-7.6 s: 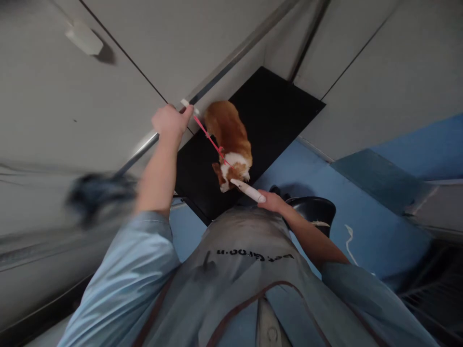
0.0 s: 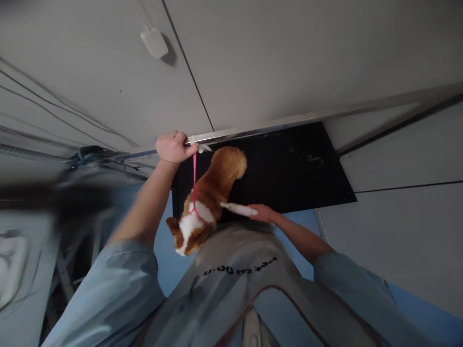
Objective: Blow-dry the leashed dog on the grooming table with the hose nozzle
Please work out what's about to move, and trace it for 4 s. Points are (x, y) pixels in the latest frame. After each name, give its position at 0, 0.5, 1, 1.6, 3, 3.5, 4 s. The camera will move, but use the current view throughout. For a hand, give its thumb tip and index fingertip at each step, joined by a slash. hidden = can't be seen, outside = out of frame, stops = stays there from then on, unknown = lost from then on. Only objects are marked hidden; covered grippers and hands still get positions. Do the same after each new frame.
white dryer nozzle with grey hose: (240, 209) (244, 193) (236, 199) (224, 208) (237, 217) (231, 209) (226, 202)
pink leash with white clip: (195, 178) (191, 178) (193, 178) (201, 173) (223, 141) stops
left hand: (196, 143)/(186, 144) (192, 144)/(182, 145) (196, 143)/(185, 145) (206, 138)/(198, 138) (189, 126)/(173, 132) (196, 132)/(185, 135) (203, 136)/(197, 135)

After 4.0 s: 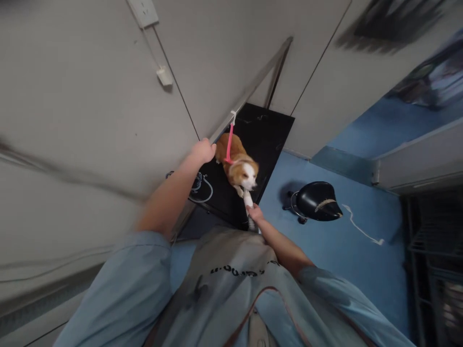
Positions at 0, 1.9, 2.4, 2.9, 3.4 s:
white dryer nozzle with grey hose: (247, 200) (250, 200) (254, 196) (257, 193) (251, 193)
left hand: (214, 143)/(206, 145) (201, 150)/(193, 154) (203, 150)/(195, 154) (202, 152)/(193, 157) (201, 151)/(191, 157)
right hand: (248, 207)/(250, 203) (252, 194)/(251, 192) unknown

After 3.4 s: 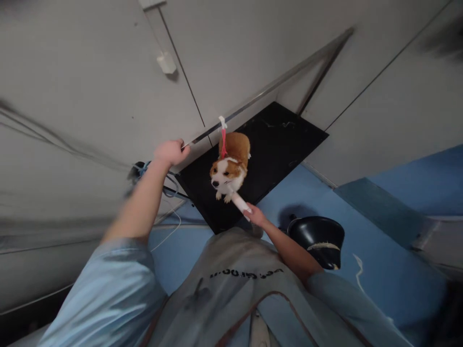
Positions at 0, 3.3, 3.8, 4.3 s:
white dryer nozzle with grey hose: (239, 202) hidden (214, 218) (225, 211)
left hand: (188, 147)/(182, 149) (199, 143)/(197, 143) (198, 142)/(195, 143) (193, 143)/(189, 144)

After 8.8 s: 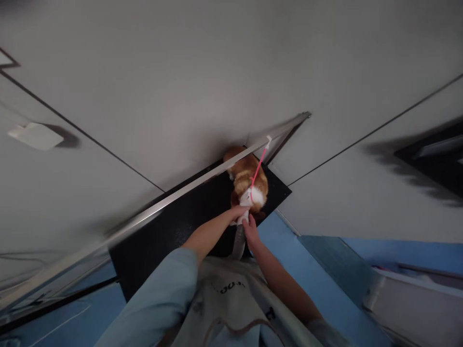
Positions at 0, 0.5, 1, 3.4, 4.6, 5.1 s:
white dryer nozzle with grey hose: (243, 216) (240, 200) (239, 176) hidden (225, 207) (231, 211)
right hand: (243, 217)/(243, 211) (234, 216)/(228, 211) (233, 188)/(227, 188) unknown

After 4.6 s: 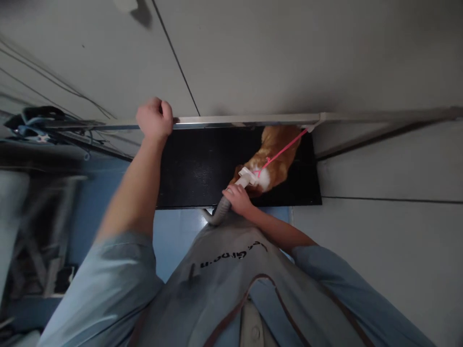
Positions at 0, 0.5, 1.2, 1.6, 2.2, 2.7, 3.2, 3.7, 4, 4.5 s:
white dryer nozzle with grey hose: (245, 179) (248, 185) (256, 185) (253, 170) (253, 160) (259, 159) (247, 182) (254, 194) (274, 176) (280, 183)
left hand: (162, 103)/(165, 114) (180, 106)/(176, 112) (170, 114)/(170, 119) (172, 105)/(177, 112) (160, 114)/(164, 121) (157, 113)/(161, 120) (156, 112)/(159, 118) (165, 116)/(165, 120) (167, 116)/(167, 119) (174, 118)/(174, 120)
right hand: (226, 204)/(220, 199) (235, 203)/(229, 199) (251, 196)/(247, 191) (250, 183)/(246, 175) (258, 169)/(250, 161) (261, 167)/(258, 158) (247, 190)/(248, 178) (253, 202)/(250, 194) (265, 187)/(262, 180) (275, 192)/(274, 185)

